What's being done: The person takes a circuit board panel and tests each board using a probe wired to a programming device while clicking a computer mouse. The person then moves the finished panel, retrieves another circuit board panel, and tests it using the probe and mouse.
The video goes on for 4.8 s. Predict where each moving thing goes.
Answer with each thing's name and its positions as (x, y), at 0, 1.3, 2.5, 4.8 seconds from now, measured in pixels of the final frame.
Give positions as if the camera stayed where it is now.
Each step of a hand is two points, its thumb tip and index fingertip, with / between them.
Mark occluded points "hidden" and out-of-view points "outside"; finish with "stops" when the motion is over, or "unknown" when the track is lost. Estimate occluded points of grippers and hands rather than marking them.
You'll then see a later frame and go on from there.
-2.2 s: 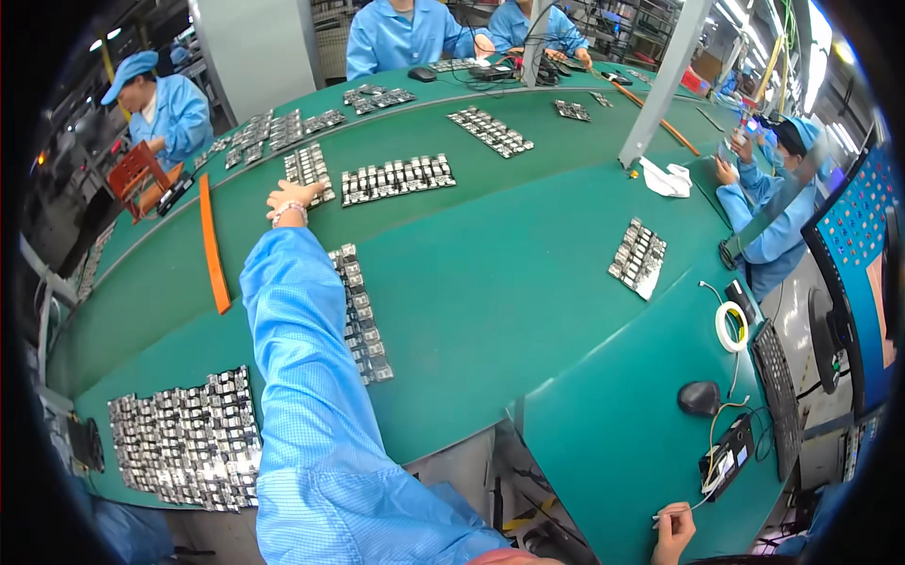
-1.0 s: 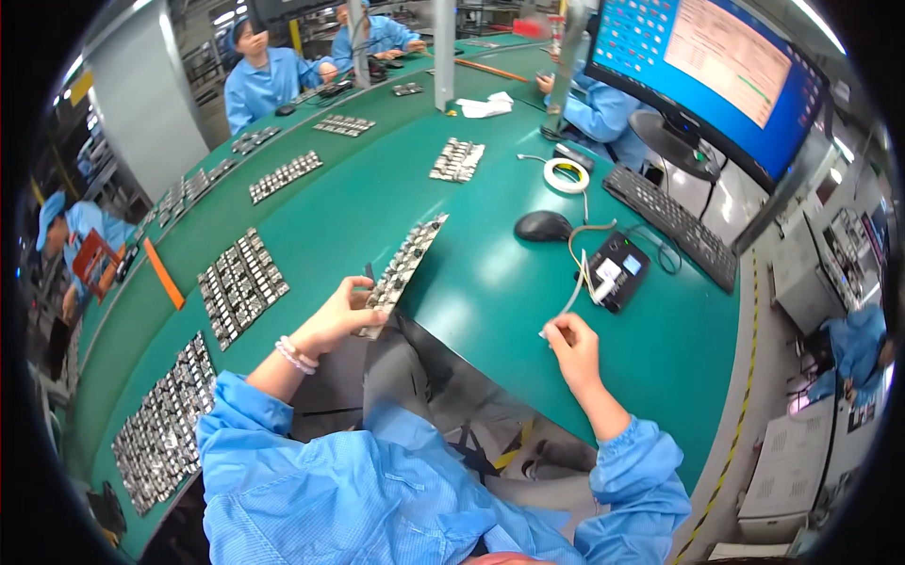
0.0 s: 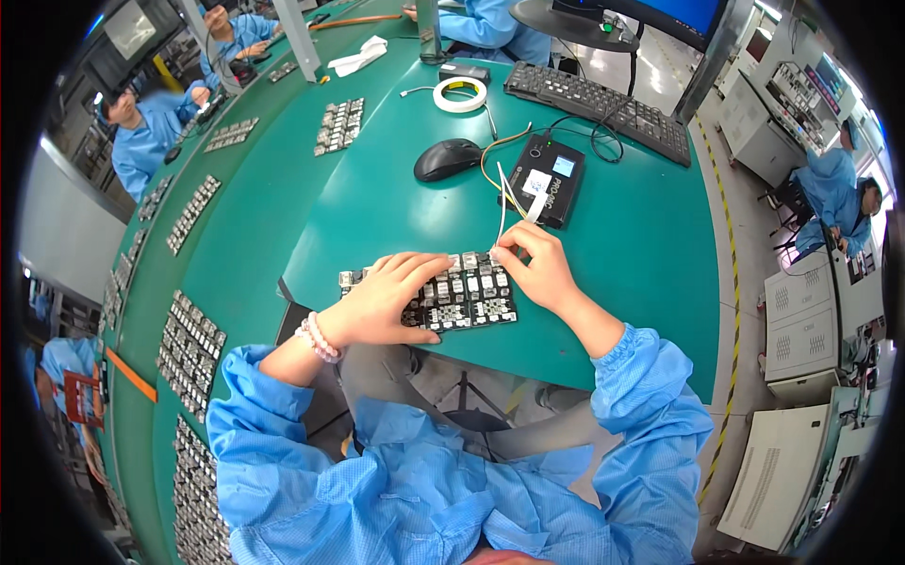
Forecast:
left hand: (431, 341)/(447, 259) (443, 182)/(445, 136) (442, 198)/(453, 150) unknown
right hand: (496, 252)/(502, 250) (515, 273)/(524, 269) (505, 274)/(515, 272) (537, 262)/(546, 256)

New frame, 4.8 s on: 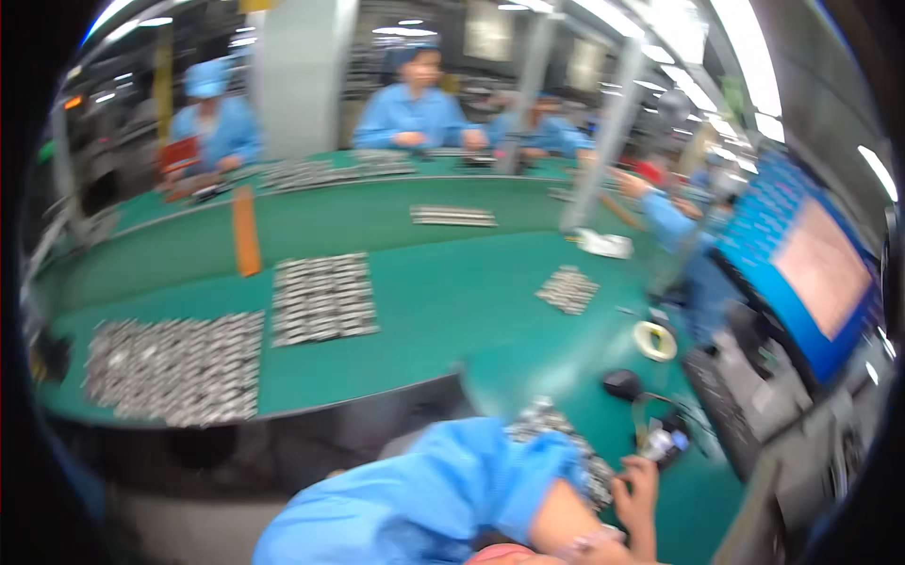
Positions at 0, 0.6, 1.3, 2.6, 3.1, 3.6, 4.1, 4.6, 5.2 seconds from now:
right hand: (609, 482)/(618, 481) (593, 475)/(597, 477) (595, 483)/(601, 483) (588, 477)/(595, 478) stops

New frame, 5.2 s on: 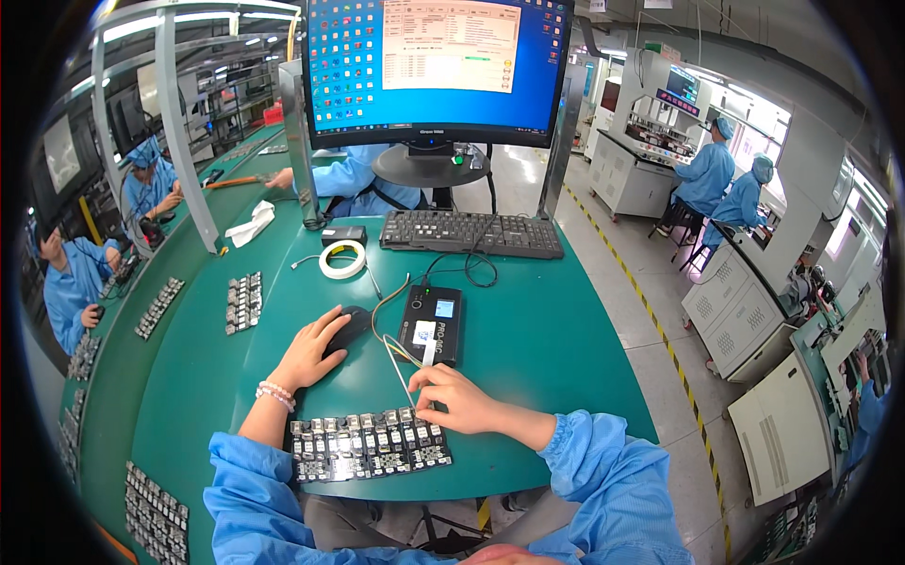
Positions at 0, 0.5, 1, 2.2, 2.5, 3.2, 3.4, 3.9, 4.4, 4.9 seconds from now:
white wired test probe: (409, 394) (413, 388) (413, 393) (410, 395) (411, 392) (410, 393) (410, 392) (412, 394) (422, 388) (385, 395)
right hand: (420, 416)/(428, 411) (424, 414)/(429, 407) (425, 415)/(430, 410) (421, 416)/(427, 410) (421, 414)/(426, 408) (420, 415)/(429, 410) (421, 413)/(428, 409) (425, 416)/(430, 412) (426, 402)/(431, 397) (385, 413)/(390, 408)

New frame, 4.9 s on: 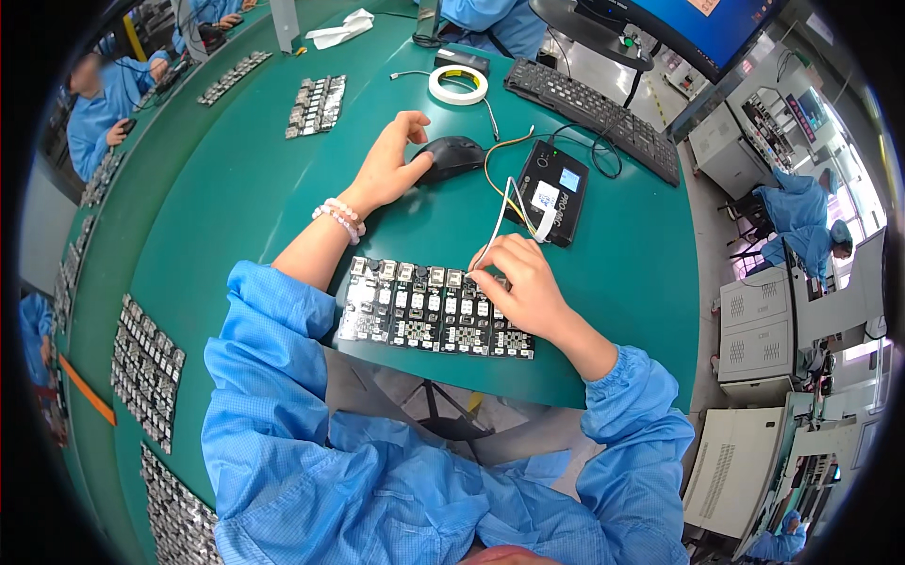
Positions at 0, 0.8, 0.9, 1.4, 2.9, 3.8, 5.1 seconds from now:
white wired test probe: (482, 256) (484, 260) (485, 259) (481, 261) (475, 250) (457, 253) (468, 254)
left hand: (428, 156)/(425, 124) (435, 168)/(439, 141) (435, 168)/(439, 141) (438, 186)/(457, 144) (439, 180)/(453, 134) (444, 181)/(455, 136) (442, 187)/(446, 137)

